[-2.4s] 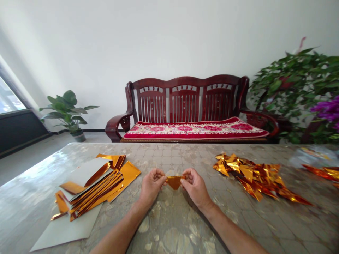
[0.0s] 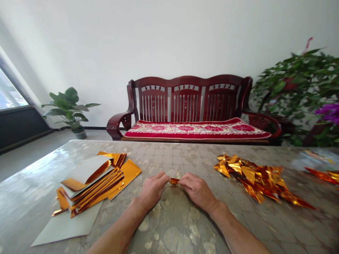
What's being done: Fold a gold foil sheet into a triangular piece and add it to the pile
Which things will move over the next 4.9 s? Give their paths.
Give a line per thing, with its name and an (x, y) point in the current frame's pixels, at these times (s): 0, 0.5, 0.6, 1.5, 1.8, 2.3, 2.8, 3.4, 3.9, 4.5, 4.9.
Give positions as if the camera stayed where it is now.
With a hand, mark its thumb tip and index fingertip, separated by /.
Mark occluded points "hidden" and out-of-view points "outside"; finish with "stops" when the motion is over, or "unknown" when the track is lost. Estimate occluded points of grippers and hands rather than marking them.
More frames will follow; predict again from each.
left hand: (165, 181)/(169, 185) (170, 185)/(174, 185) (170, 185)/(175, 186) (170, 185)/(175, 187) (171, 185)/(175, 188) (169, 183)/(171, 178) (169, 183)/(170, 187) (168, 184)/(171, 189) (170, 189)/(173, 191) (173, 192)/(174, 194) (172, 185)/(174, 188)
right hand: (182, 184)/(176, 185) (182, 184)/(177, 186) (182, 184)/(176, 186) (180, 185)/(175, 187) (179, 186)/(174, 187) (181, 184)/(173, 184) (181, 183)/(176, 182) (181, 183)/(174, 183) (180, 185)/(174, 187) (181, 188)/(177, 194) (181, 183)/(174, 182)

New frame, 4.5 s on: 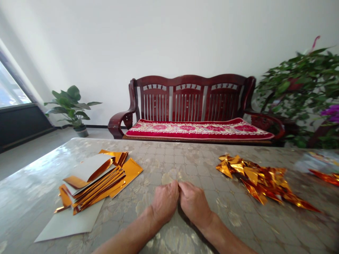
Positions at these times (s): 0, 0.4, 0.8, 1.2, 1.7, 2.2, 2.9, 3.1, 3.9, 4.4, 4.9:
left hand: (174, 191)/(175, 193) (173, 185)/(176, 188) (171, 181)/(175, 179) (170, 181)/(172, 185) (170, 183)/(173, 185) (169, 181)/(172, 184) (174, 183)/(179, 183) (175, 183)/(179, 184) (175, 187)/(177, 187) (175, 188)/(177, 185) (174, 185)/(175, 181)
right hand: (183, 187)/(178, 193) (183, 182)/(175, 182) (185, 180)/(179, 173) (183, 182)/(178, 179) (184, 182)/(180, 183) (182, 183)/(180, 183) (182, 182)/(175, 182) (182, 182)/(175, 182) (183, 180)/(180, 184) stops

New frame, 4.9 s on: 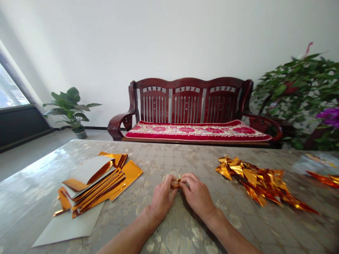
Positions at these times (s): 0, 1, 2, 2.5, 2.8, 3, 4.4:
folded gold foil piece: (177, 183) (177, 182) (177, 182) (180, 174) (186, 170) (193, 165) hidden
left hand: (175, 188)/(175, 184) (171, 183)/(175, 184) (169, 182)/(172, 186) (166, 180)/(166, 171) (166, 180)/(169, 174) (167, 180)/(170, 177) (136, 170)/(134, 165)
right hand: (183, 182)/(181, 185) (184, 184)/(178, 184) (188, 182)/(182, 184) (191, 178)/(186, 178) (196, 173)/(192, 172) (204, 169)/(199, 167) (205, 176)/(198, 176)

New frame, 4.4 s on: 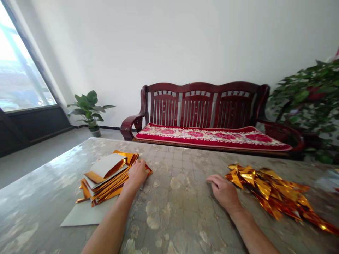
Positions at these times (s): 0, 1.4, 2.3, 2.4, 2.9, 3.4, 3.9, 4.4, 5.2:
white-backed gold foil sheet: (105, 167) (111, 168) (141, 172) (144, 174) (146, 172) (147, 171) (150, 174) (180, 184) (192, 177)
stack of gold foil sheets: (109, 181) (113, 181) (140, 179) (142, 180) (149, 179) (149, 179) (149, 179) (149, 179) (143, 181)
left hand: (147, 170)/(144, 165) (116, 183)/(118, 168) (142, 181)/(147, 171) (150, 184)/(153, 174) (147, 181)/(145, 177) (146, 177)/(145, 182) (149, 181)/(147, 186) (168, 190)/(166, 194) (165, 185)/(163, 173)
right hand: (214, 182)/(207, 182) (213, 182)/(207, 182) (213, 182)/(206, 182) (213, 182)/(207, 182) (213, 182)/(206, 182) (214, 182)/(207, 183) (213, 182)/(207, 183) (203, 191)/(191, 176) (207, 186)/(200, 186)

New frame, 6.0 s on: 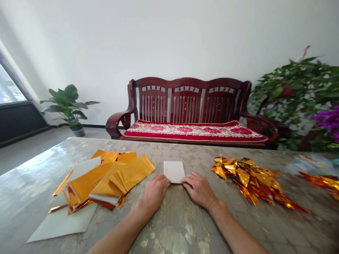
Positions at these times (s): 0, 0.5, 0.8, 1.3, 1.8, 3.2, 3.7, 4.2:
left hand: (169, 182)/(169, 188) (168, 179)/(168, 183) (169, 178)/(169, 185) (169, 179)/(167, 184) (169, 179)/(167, 183) (169, 180)/(166, 182) stops
right hand: (184, 183)/(182, 184) (184, 180)/(182, 182) (187, 180)/(185, 184) (187, 177)/(187, 183) stops

